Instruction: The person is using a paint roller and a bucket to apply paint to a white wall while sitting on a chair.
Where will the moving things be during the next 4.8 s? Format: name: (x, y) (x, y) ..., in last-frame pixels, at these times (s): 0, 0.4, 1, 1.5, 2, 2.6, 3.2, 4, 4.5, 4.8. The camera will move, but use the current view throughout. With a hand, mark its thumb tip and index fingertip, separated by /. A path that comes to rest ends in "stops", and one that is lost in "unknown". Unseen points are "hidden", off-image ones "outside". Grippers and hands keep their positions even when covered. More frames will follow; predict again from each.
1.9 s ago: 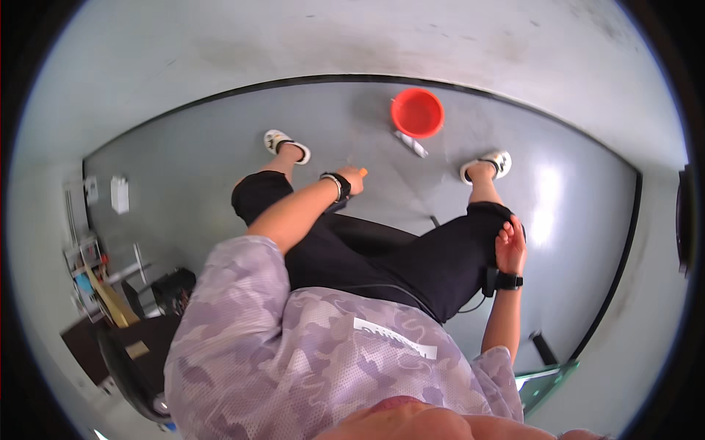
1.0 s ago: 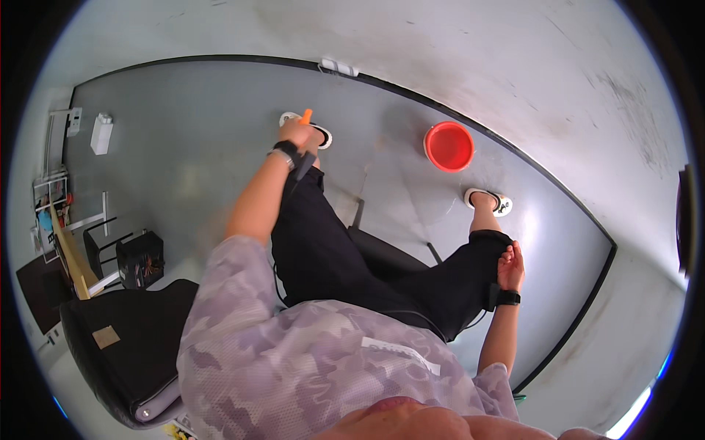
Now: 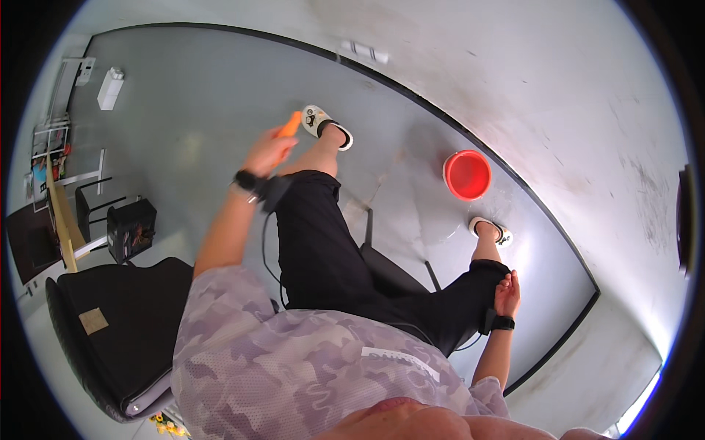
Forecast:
paint roller with orange handle: (321, 85) (266, 67) (257, 55) (213, 69) (245, 52) (262, 54) (235, 63) (301, 71) (307, 73) (342, 90)
left hand: (292, 140)/(291, 139) (245, 124)/(247, 118) (230, 107)/(234, 104) (212, 86)/(214, 86) (245, 76)/(241, 84) (256, 77)/(249, 86) (210, 129)/(216, 116) (271, 118)/(276, 111) (267, 125)/(274, 113) (327, 127)/(328, 126)
right hand: (517, 275)/(514, 271) (518, 271)/(516, 267) (521, 270)/(518, 266) (520, 264)/(516, 260) (516, 261)/(512, 257) (515, 264)/(511, 261) (516, 272)/(513, 269) (517, 284)/(514, 280) stops

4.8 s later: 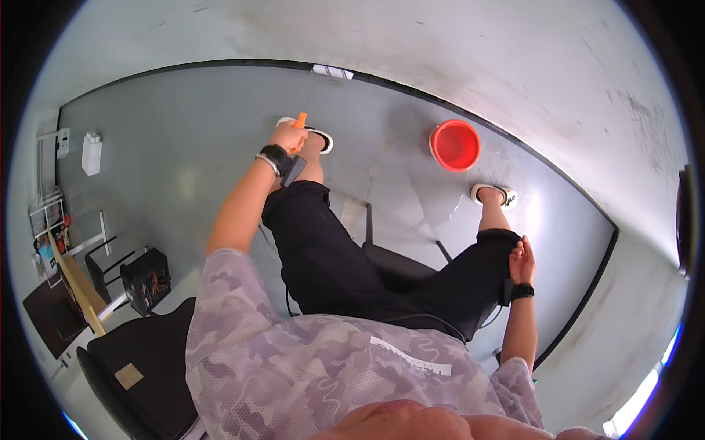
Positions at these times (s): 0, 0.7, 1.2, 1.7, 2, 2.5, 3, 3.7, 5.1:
paint roller with orange handle: (310, 95) (343, 94) (370, 93) (397, 172) (418, 234) (445, 214) (454, 191) (458, 194) (484, 160)
left hand: (305, 135)/(306, 133) (319, 123)/(322, 121) (305, 163)/(313, 141) (362, 201)/(362, 195) (383, 240)/(379, 238) (441, 205)/(435, 196) (458, 166)/(455, 153) (447, 195)/(445, 186) (470, 179)/(466, 176)
right hand: (529, 242)/(524, 238) (533, 253)/(529, 245) (532, 253)/(528, 242) (535, 271)/(532, 262) (535, 282)/(533, 273) (535, 281)/(535, 270) (536, 282)/(535, 271) (536, 281)/(535, 270) (536, 273)/(533, 264)

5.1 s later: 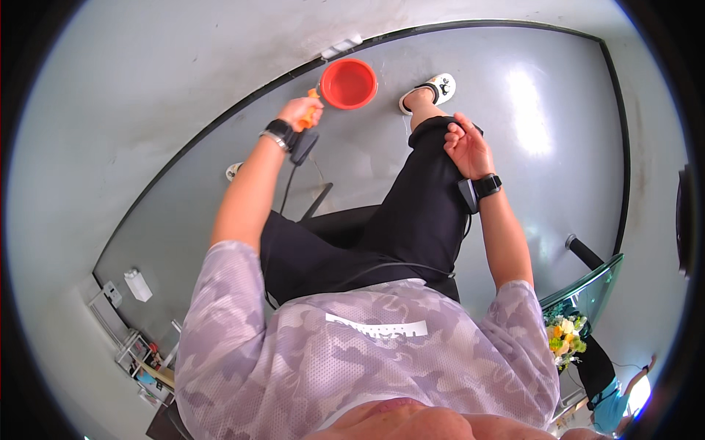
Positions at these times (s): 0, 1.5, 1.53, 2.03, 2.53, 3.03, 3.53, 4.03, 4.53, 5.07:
paint roller with orange handle: (319, 79) (239, 101) (250, 95) (187, 126) (283, 88) (197, 141) (224, 128) (235, 133) (327, 191) (353, 158)
left hand: (323, 103)/(318, 103) (222, 173)/(232, 165) (234, 161)/(245, 154) (178, 220)/(188, 204) (287, 125)/(290, 126) (207, 209)/(213, 195) (229, 176)/(234, 168) (247, 170)/(249, 167) (298, 217)/(305, 219) (342, 146)/(342, 149)
right hand: (471, 124)/(459, 117) (468, 116)/(455, 110) (467, 114)/(454, 109) (470, 117)/(459, 113) (465, 114)/(454, 110) (466, 114)/(455, 109) (470, 116)/(458, 110) (464, 113)/(453, 106) (476, 121)/(464, 113) (486, 129)/(473, 118)

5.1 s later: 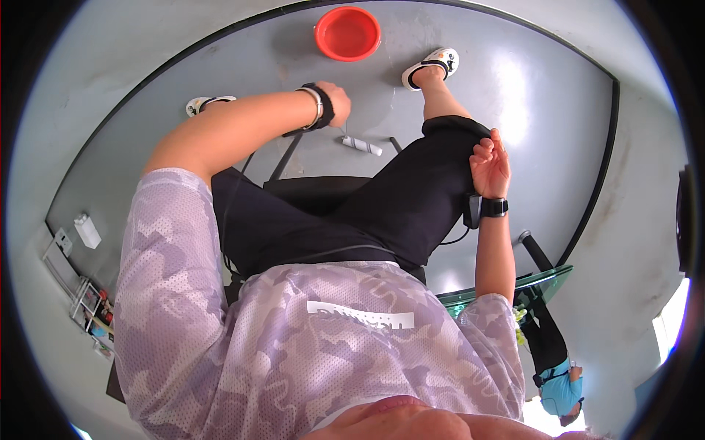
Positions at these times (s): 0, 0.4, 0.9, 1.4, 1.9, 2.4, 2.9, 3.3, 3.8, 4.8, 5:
paint roller with orange handle: (342, 130) (344, 102) (331, 79) (316, 77) (251, 140) (322, 44) (106, 141) (153, 109) (86, 212) (72, 159) (64, 178)
left hand: (331, 115)/(330, 116) (341, 74)/(337, 67) (318, 50)/(314, 46) (302, 94)/(300, 91) (228, 212)/(225, 211) (316, 138)/(313, 133) (148, 245)/(148, 233) (216, 202)/(210, 193) (139, 235)/(143, 219) (99, 151)/(111, 143) (68, 166)/(76, 165)
right hand: (505, 150)/(495, 131) (506, 151)/(494, 131) (504, 147)/(494, 129) (502, 142)/(493, 123) (498, 136)/(488, 119) (496, 133)/(487, 119) (497, 135)/(487, 120) (494, 127)/(484, 113) (494, 121)/(485, 110) (484, 100)/(479, 100) (480, 100)/(474, 99)

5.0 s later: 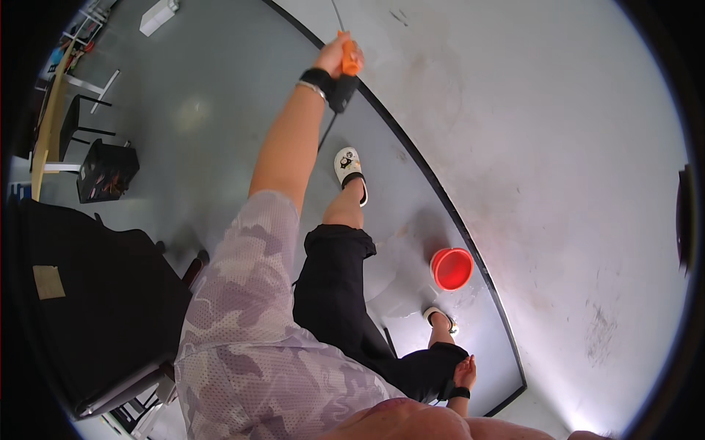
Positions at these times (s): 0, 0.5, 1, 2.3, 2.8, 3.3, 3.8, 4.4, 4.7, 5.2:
paint roller with orange handle: (340, 24) (424, 112) (457, 173) (476, 242) (455, 200) (435, 173) (444, 202) (410, 299) (392, 329) (405, 303)
left hand: (356, 35)/(356, 50) (436, 165)/(442, 183) (459, 235)/(461, 250) (462, 300)/(460, 315) (454, 227)/(456, 247) (438, 192)/(435, 210) (440, 218)/(436, 234) (384, 305)/(382, 304) (381, 324)/(373, 322) (407, 302)/(400, 301)
right hand: (475, 359)/(473, 357) (475, 360)/(473, 356) (476, 362)/(474, 359) (473, 367)/(471, 365) (472, 370)/(471, 366) (470, 370)/(471, 363) (472, 371)/(472, 363) (468, 380)/(470, 372) (462, 397)/(464, 390) (470, 381)/(472, 373)

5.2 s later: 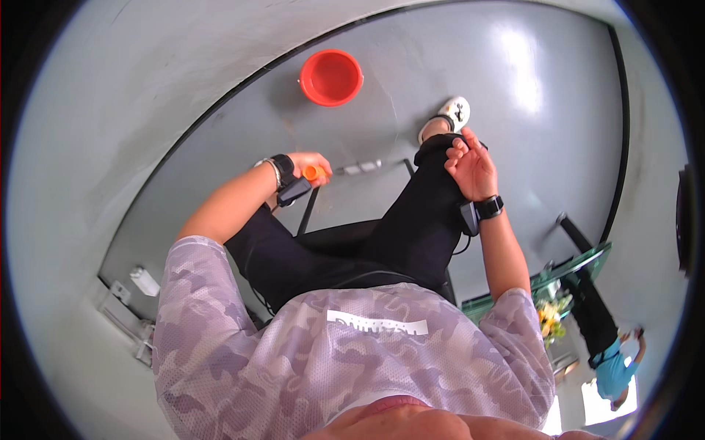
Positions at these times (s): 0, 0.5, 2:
paint roller with orange handle: (333, 173) (342, 132) (343, 140)
black chair with thin legs: (342, 243) (347, 251) (387, 269)
left hand: (331, 171)/(327, 178) (329, 134)/(324, 142) (321, 165)/(323, 174)
right hand: (477, 142)/(464, 131) (433, 339)/(425, 333) (601, 239)/(596, 240)

